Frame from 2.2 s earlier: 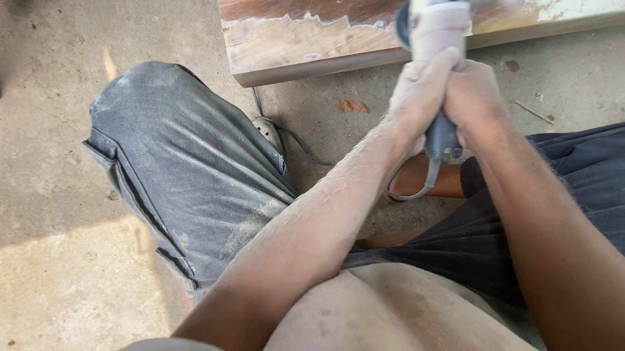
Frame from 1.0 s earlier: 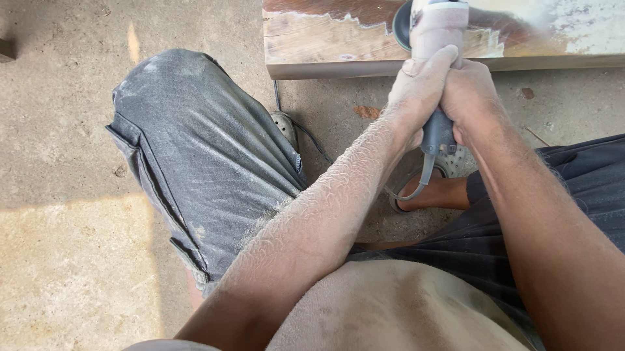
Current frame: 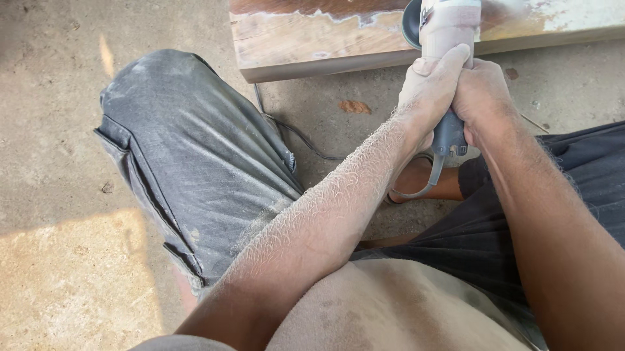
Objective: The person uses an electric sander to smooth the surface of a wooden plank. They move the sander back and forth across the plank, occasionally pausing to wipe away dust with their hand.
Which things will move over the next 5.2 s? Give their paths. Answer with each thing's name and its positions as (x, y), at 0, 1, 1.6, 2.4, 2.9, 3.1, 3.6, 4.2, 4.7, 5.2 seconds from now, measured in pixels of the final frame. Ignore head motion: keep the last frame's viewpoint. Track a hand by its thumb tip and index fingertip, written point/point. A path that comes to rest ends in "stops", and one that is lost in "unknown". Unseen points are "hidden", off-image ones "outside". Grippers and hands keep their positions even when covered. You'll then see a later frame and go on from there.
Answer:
corded electric sander: (449, 59) (507, 39) (461, 38) (398, 38) (322, 37) (358, 38) (502, 44) (359, 38) (452, 30) (383, 33)
left hand: (461, 51)/(463, 71) (520, 29)/(513, 52) (475, 29)/(477, 48) (407, 31)/(414, 45) (323, 28)/(340, 36) (362, 31)/(379, 43) (518, 38)/(511, 59) (363, 29)/(378, 40) (471, 21)/(470, 41) (392, 22)/(401, 36)
right hand: (425, 64)/(426, 72) (484, 39)/(480, 49) (448, 41)/(443, 52) (383, 46)/(385, 54) (316, 49)/(320, 59) (351, 49)/(348, 57) (485, 46)/(478, 58) (356, 51)/(354, 58) (437, 32)/(434, 40) (369, 42)/(372, 48)

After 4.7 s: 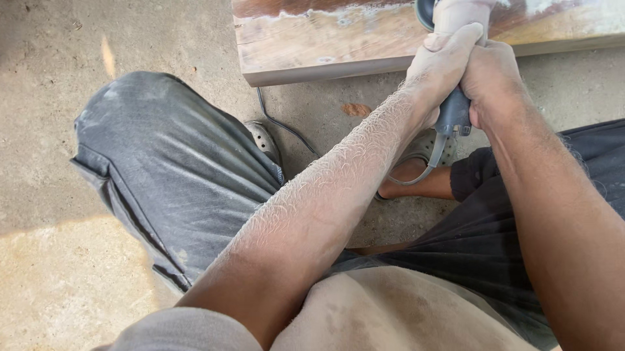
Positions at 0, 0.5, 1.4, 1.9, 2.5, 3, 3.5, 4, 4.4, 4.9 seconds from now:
corded electric sander: (460, 37) (390, 38) (327, 31) (299, 27) (280, 20) (280, 17) (278, 22) (302, 23) (311, 26) (352, 37)
left hand: (479, 29)/(478, 48) (400, 28)/(408, 42) (332, 22)/(347, 36) (301, 16)/(321, 26) (280, 8)/(304, 20) (278, 6)/(300, 19) (278, 11)/(298, 19) (305, 13)/(326, 26) (312, 14)/(333, 28) (353, 26)/(369, 38)
right hand: (445, 39)/(441, 47) (376, 48)/(378, 53) (315, 44)/(326, 54) (292, 38)/(302, 47) (271, 35)/(284, 40) (262, 34)/(275, 36) (269, 38)/(287, 40) (284, 47)/(299, 44) (294, 41)/(307, 45) (327, 49)/(337, 51)

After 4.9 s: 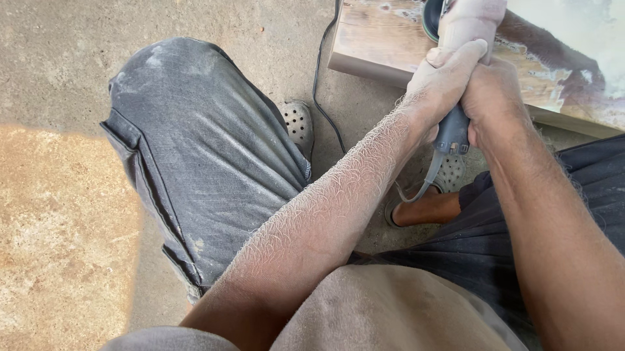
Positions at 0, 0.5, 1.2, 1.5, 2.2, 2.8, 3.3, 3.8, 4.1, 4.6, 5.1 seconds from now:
corded electric sander: (467, 54) (444, 43) (486, 53) (464, 34) (422, 6) (420, 1) outside outside outside outside outside
left hand: (480, 44)/(475, 61) (460, 31)/(460, 49) (503, 45)/(500, 66) (483, 23)/(483, 41) outside/(433, 10) unknown
right hand: (442, 57)/(442, 63) (426, 46)/(425, 55) (464, 52)/(460, 60) (446, 35)/(443, 44) (411, 7)/(409, 28) outside/(413, 19) outside outside outside outside/(416, 3) outside/(428, 4)

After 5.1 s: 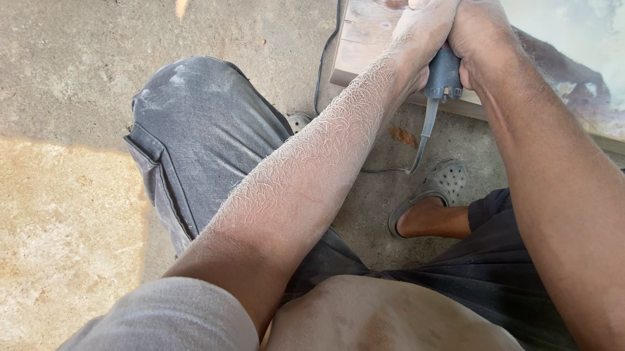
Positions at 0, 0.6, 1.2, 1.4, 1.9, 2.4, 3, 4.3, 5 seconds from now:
corded electric sander: (451, 8) (444, 15) (497, 30) (476, 25) (423, 25) (518, 55) (465, 38) (488, 57) (476, 59)
right hand: (436, 1)/(431, 21) (434, 15)/(428, 31) (479, 29)/(475, 42) (460, 27)/(457, 39) (401, 39)/(410, 44) (502, 48)/(495, 64) (452, 41)/(449, 62) (465, 58)/(463, 68) (454, 60)/(454, 69)

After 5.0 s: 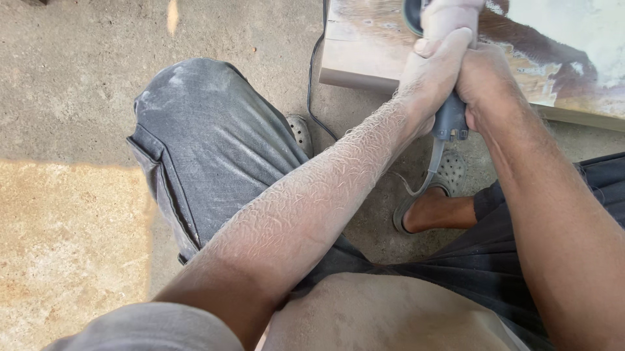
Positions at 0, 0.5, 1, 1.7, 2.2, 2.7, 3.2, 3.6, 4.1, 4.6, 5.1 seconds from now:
corded electric sander: (450, 43) (447, 51) (430, 57) (530, 62) (454, 42) (526, 82) (506, 47) (503, 49) (489, 26) (450, 23) (473, 20)
left hand: (466, 33)/(469, 45) (464, 43)/(464, 60) (444, 47)/(449, 59) (546, 58)/(536, 77) (465, 37)/(462, 47) (545, 75)/(541, 90) (523, 41)/(518, 57) (518, 43)/(510, 56) (511, 8)/(508, 29) (455, 1)/(456, 22) (479, 6)/(475, 27)
right hand: (428, 46)/(430, 55) (430, 56)/(431, 66) (411, 65)/(411, 73) (515, 60)/(508, 74) (435, 51)/(434, 57) (507, 82)/(500, 90) (482, 50)/(479, 59) (480, 52)/(478, 59) (474, 24)/(468, 33) (449, 11)/(435, 29) (460, 12)/(456, 23)

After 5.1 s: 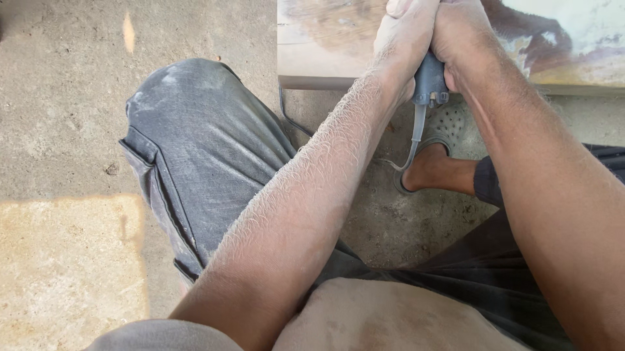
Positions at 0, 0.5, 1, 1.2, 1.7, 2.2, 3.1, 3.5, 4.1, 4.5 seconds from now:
corded electric sander: (428, 8) (391, 10) outside outside (371, 4) (510, 18) (499, 37) (500, 49) (446, 51) (519, 63)
left hand: outside/(433, 13) outside/(406, 8) outside outside outside/(380, 1) (529, 4)/(523, 23) (519, 30)/(516, 50) (519, 44)/(519, 60) (461, 45)/(467, 58) (540, 57)/(530, 72)
right hand: (410, 3)/(411, 13) (370, 20)/(372, 29) (365, 8)/(371, 14) outside/(381, 1) outside/(359, 19) (493, 18)/(488, 30) (479, 42)/(474, 49) (483, 51)/(476, 62) (430, 62)/(428, 67) (499, 64)/(494, 71)

